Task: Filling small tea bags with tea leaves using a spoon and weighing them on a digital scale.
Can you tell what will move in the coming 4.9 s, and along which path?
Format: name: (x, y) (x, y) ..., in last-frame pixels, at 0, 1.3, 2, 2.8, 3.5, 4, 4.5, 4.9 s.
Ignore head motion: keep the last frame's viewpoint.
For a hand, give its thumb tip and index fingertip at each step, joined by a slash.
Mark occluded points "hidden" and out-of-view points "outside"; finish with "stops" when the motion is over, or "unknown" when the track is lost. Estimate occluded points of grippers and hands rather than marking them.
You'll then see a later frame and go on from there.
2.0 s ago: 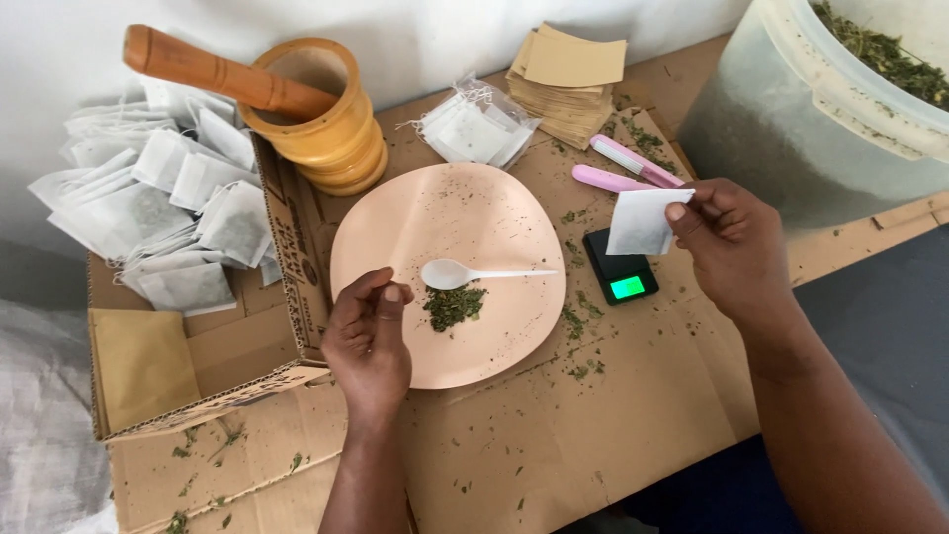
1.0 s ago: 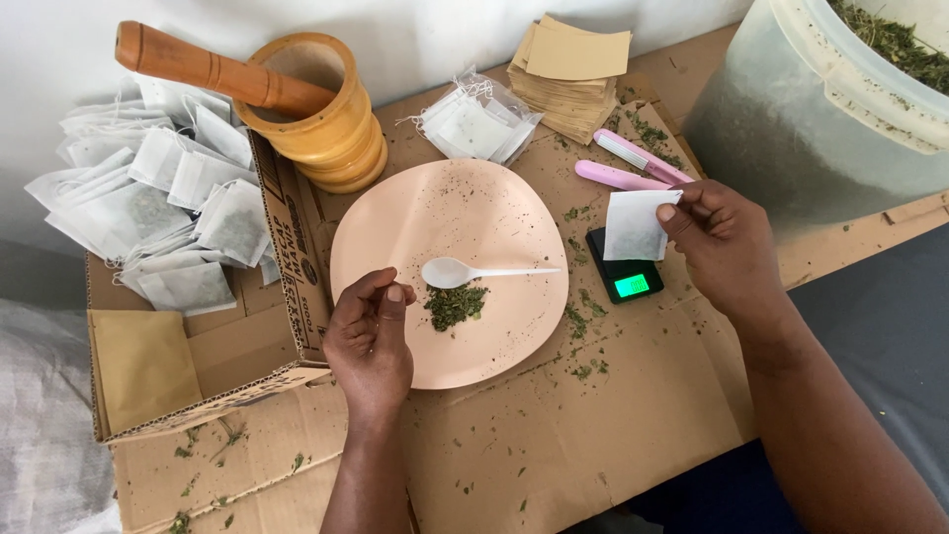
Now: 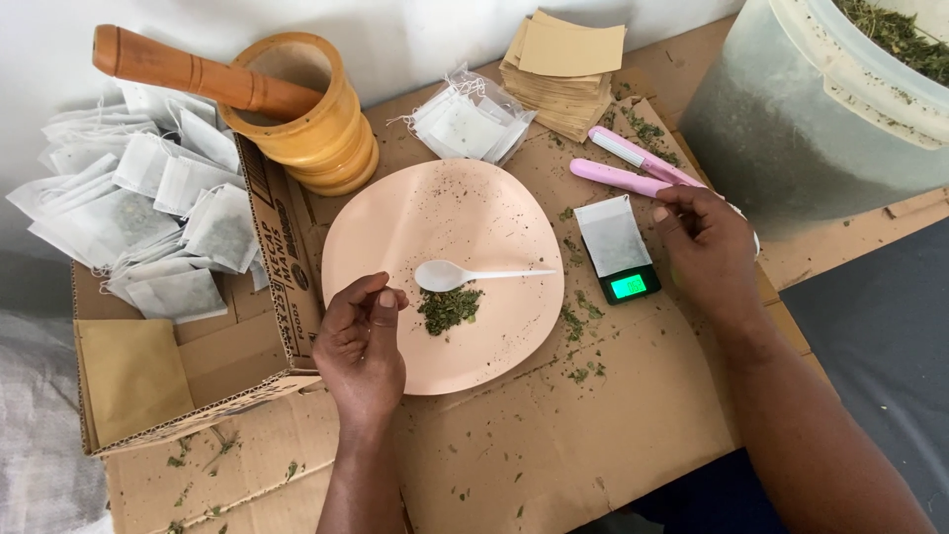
white tea bag: (612, 236) (612, 236) (612, 236) (612, 236) (612, 238) (574, 241) (438, 290) (405, 281)
left hand: (387, 295)/(386, 279) (391, 293)/(388, 278) (391, 293)/(390, 277) (391, 294)/(391, 279) (395, 294)/(394, 279) (429, 303)/(421, 276) (461, 319)/(409, 257) (403, 295)/(377, 266)
right hand: (668, 212)/(661, 195) (665, 212)/(655, 205) (660, 213)/(651, 206) (653, 204)/(639, 197) (648, 198)/(627, 203) (619, 228)/(606, 213) (482, 329)/(458, 276) (491, 285)/(470, 263)

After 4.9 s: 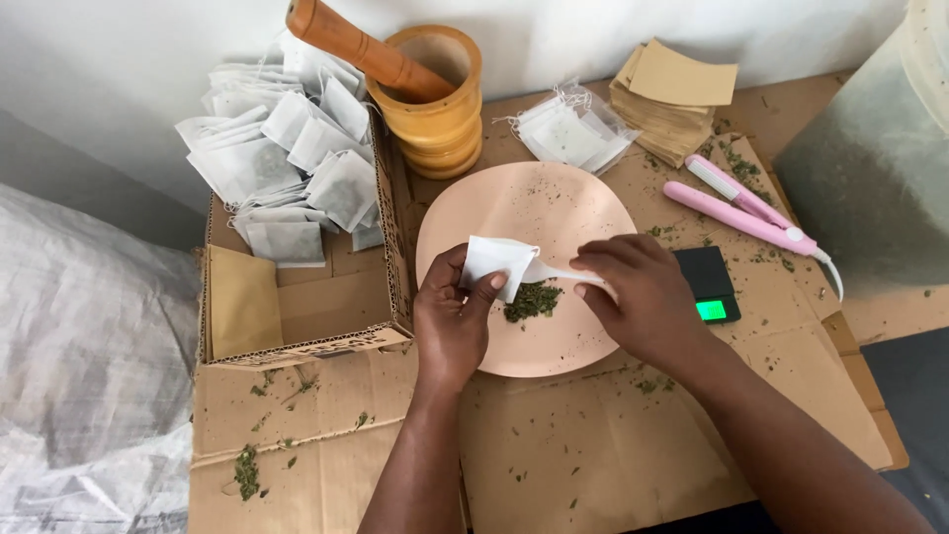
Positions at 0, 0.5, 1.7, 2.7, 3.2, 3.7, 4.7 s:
white plastic spoon: (555, 271) (567, 261) (594, 254) (590, 293) stops
left hand: (501, 276)/(480, 245) (485, 269)/(488, 264) (470, 261)/(479, 264) (483, 266)/(489, 266) (487, 267)/(493, 267) stops
right hand: (581, 283)/(567, 259) (599, 269)/(590, 260) (634, 266)/(614, 248) (743, 290)/(715, 270) (744, 296)/(711, 275) (743, 294)/(709, 271) (783, 325)/(742, 293)

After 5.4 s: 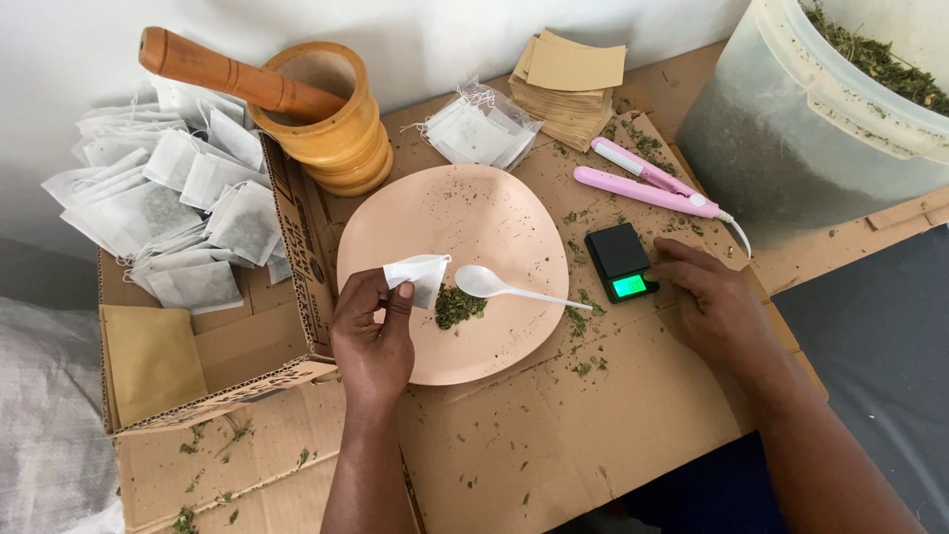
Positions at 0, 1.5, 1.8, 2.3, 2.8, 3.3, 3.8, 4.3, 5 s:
white tea bag: (418, 279) (453, 289) (468, 287) (644, 224) (628, 238) (623, 245) stops
left hand: (403, 283)/(411, 276) (440, 290)/(446, 288) (454, 298)/(454, 286) (435, 292)/(436, 275) stops
right hand: (696, 292)/(647, 277) (521, 305)/(509, 273) (486, 283)/(478, 267) (665, 202)/(659, 200) (643, 218)/(640, 209) (662, 218)/(653, 209) (672, 215)/(664, 210) stops

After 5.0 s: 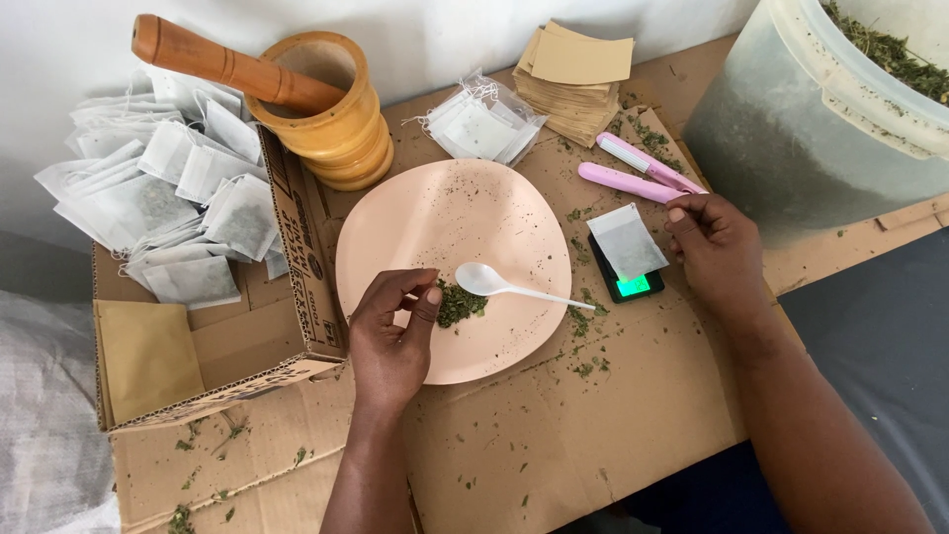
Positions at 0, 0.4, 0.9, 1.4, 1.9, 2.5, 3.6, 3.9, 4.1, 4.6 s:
white tea bag: (627, 243) (627, 243) (627, 243) (628, 245) (539, 221) (417, 287) (404, 279) stops
white plastic spoon: (506, 288) (506, 288) (506, 288) (506, 288) (506, 288) (506, 288) (512, 242) (489, 262) (485, 269) (487, 254)
left hand: (435, 288)/(435, 273) (436, 289)/(436, 275) (436, 290)/(436, 275) (433, 290)/(433, 276) (433, 294)/(423, 266) (412, 287)/(397, 276) (382, 278)/(394, 277) (379, 278)/(394, 279) stops
right hand: (679, 212)/(671, 208) (679, 214)/(671, 209) (652, 210)/(644, 195) (634, 211)/(628, 190) (569, 193)/(563, 177) (451, 264)/(440, 237) (535, 230)/(524, 226) (505, 249)/(495, 248) (502, 260)/(491, 256) (497, 253)/(492, 247)

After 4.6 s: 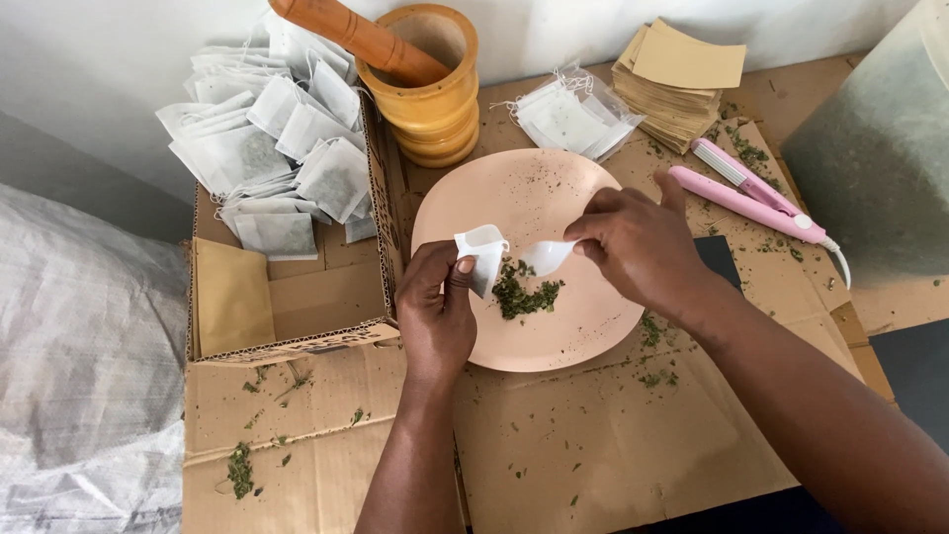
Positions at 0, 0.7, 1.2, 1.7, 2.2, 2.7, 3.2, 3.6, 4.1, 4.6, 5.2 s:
white tea bag: (482, 257) (504, 270) (510, 273) (502, 259) (482, 249) (483, 248) (504, 260) (508, 259) (512, 263) (514, 273) (507, 273)
white plastic spoon: (568, 248) (583, 214) (561, 213) (565, 195) (578, 243) (554, 267) (582, 268) stops
left hand: (462, 253)/(476, 256) (483, 265)/(489, 262) (489, 267)/(495, 268) (483, 263)/(492, 250) (464, 251)/(478, 239) (466, 252)/(479, 239) (496, 260)/(501, 247) (499, 265)/(502, 257) (509, 271)/(506, 257) (517, 277)/(512, 261) (526, 284)/(513, 259)
right hand: (576, 248)/(572, 242) (605, 215)/(586, 202) (588, 206)/(559, 205) (566, 175)/(561, 183) (588, 247)/(582, 235) (556, 262)/(550, 244) (526, 251)/(518, 243) (531, 255)/(525, 247) (536, 261)/(530, 254) (536, 262)/(529, 255) (529, 267)/(534, 257)

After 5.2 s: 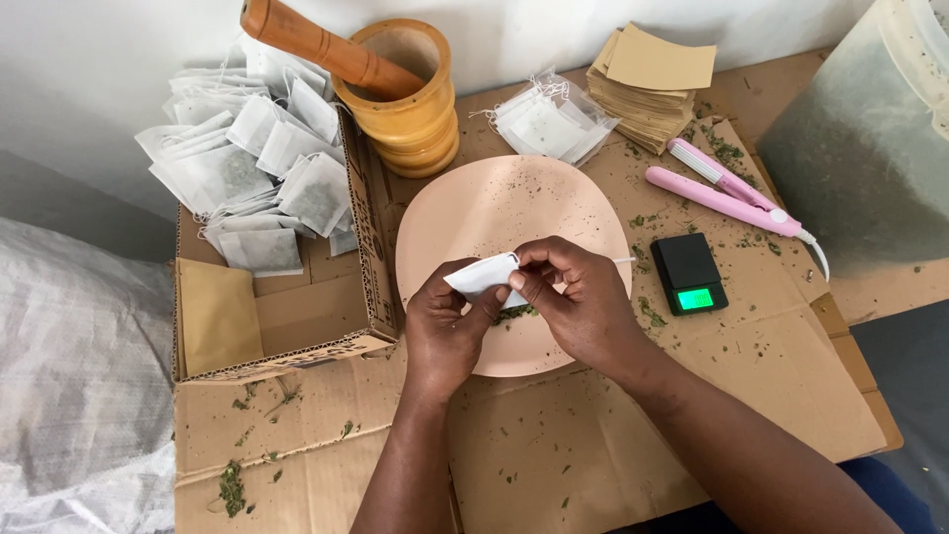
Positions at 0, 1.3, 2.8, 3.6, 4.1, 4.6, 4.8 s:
left hand: (507, 290)/(493, 266) (495, 281)/(497, 270) stops
right hand: (508, 273)/(513, 264) (518, 276)/(518, 268) (756, 247)/(727, 243) (730, 254)/(695, 256) (731, 252)/(696, 256) (735, 252)/(695, 257) (788, 260)/(732, 235)

